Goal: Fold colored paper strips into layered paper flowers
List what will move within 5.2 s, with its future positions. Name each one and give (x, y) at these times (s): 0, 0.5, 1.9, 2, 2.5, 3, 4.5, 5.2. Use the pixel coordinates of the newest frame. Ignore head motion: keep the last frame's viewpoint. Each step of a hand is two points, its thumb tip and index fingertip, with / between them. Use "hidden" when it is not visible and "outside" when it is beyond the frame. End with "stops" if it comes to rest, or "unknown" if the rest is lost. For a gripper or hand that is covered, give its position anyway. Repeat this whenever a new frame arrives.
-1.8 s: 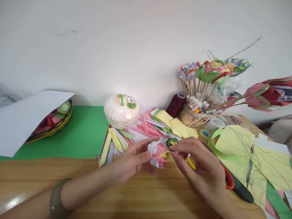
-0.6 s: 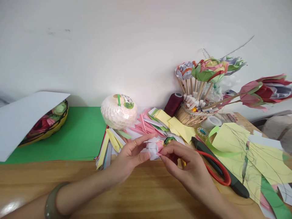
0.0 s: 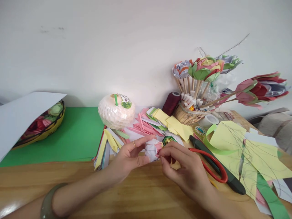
right hand: (164, 156)/(159, 162) (163, 155)/(158, 157) (159, 156)/(153, 160) (159, 156)/(154, 161) (155, 159)/(157, 165) (156, 157)/(151, 163) (154, 159)/(157, 168) (161, 156)/(158, 157)

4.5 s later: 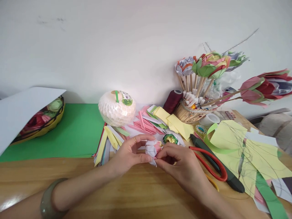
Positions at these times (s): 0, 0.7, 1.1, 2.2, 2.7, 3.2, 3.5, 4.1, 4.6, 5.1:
pink, white and yellow paper flower: (153, 150) (152, 145) (148, 142) (151, 148) (152, 146) (153, 144) (152, 143) (152, 145) (151, 148) (150, 148)
left hand: (155, 160)/(155, 140) (155, 158)/(152, 138) (152, 151)/(146, 133) (147, 146)/(152, 134) (147, 144)/(152, 131) (151, 153)/(152, 135) (150, 154)/(152, 137) (148, 155)/(150, 133) (151, 160)/(151, 140) (148, 159)/(149, 141)
right hand: (154, 156)/(157, 165) (162, 154)/(158, 154) (162, 156)/(157, 152) (165, 154)/(154, 148) (166, 150)/(157, 145) (163, 152)/(158, 150) (160, 153)/(157, 154) (162, 153)/(161, 155) (162, 154)/(159, 154) (164, 154)/(157, 153)

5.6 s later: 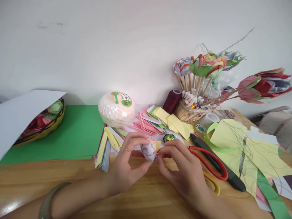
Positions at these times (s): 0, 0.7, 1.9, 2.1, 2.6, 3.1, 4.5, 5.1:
pink, white and yellow paper flower: (150, 148) (149, 145) (150, 147) (151, 148) (152, 149) (150, 146) (144, 145) (148, 150)
left hand: (149, 162)/(151, 145) (148, 155)/(148, 139) (149, 156)/(149, 140) (149, 157)/(150, 141) (150, 158)/(152, 143) (150, 155)/(150, 140) (139, 134)/(148, 133) (142, 140)/(153, 136)
right hand: (162, 154)/(159, 157) (160, 153)/(157, 155) (157, 154)/(156, 160) (156, 156)/(157, 161) (151, 157)/(159, 163) (159, 152)/(154, 152) (158, 162)/(152, 159) (161, 150)/(157, 150)

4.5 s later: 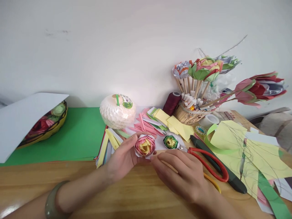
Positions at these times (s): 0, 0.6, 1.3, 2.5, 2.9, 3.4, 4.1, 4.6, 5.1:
pink, white and yellow paper flower: (145, 147) (148, 152) (154, 158) (150, 153) (150, 149) (151, 147) stops
left hand: (140, 136)/(148, 134) (143, 142)/(153, 138) (155, 160)/(158, 144) (152, 156)/(156, 143) (154, 154)/(153, 141) (152, 155)/(151, 137) (154, 156)/(150, 136) stops
right hand: (159, 163)/(153, 160) (162, 151)/(158, 152) (161, 148)/(159, 150) (158, 155)/(155, 159) (158, 158)/(153, 161) (158, 154)/(154, 157) (161, 154)/(158, 156) (160, 155)/(157, 158) (158, 155)/(158, 159)

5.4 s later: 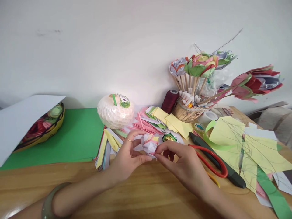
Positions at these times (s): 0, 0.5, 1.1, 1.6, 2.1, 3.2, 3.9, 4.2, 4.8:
pink, white and yellow paper flower: (150, 144) (150, 145) (150, 146) (150, 148) (150, 148) (149, 147) (150, 152) (149, 154) (146, 146)
left hand: (153, 155)/(145, 135) (152, 155)/(146, 135) (151, 156)/(149, 134) (152, 159)/(150, 136) (153, 160)/(151, 137) (152, 159)/(149, 136) (151, 169)/(151, 143) (151, 172)/(152, 145) (153, 159)/(149, 137)
right hand: (157, 154)/(156, 158) (157, 153)/(154, 157) (157, 152)/(156, 157) (157, 155)/(155, 160) (157, 156)/(157, 161) (157, 156)/(154, 161) (156, 162)/(155, 168) (154, 164)/(155, 170) (158, 155)/(151, 156)

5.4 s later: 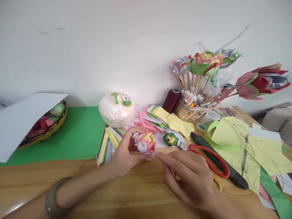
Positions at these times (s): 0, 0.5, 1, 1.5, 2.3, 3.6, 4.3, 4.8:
pink, white and yellow paper flower: (146, 144) (145, 146) (152, 148) (149, 145) (150, 150) stops
left hand: (152, 159)/(144, 135) (152, 159)/(146, 133) (154, 167)/(154, 136) (153, 156)/(150, 130) (157, 165)/(154, 134) (155, 161)/(153, 135) stops
right hand: (164, 161)/(151, 156) (163, 159)/(157, 157) (162, 157)/(158, 159) (160, 161)/(154, 158) (159, 154)/(158, 159) (161, 157)/(156, 160) (157, 157)/(153, 161) (159, 151)/(157, 160)

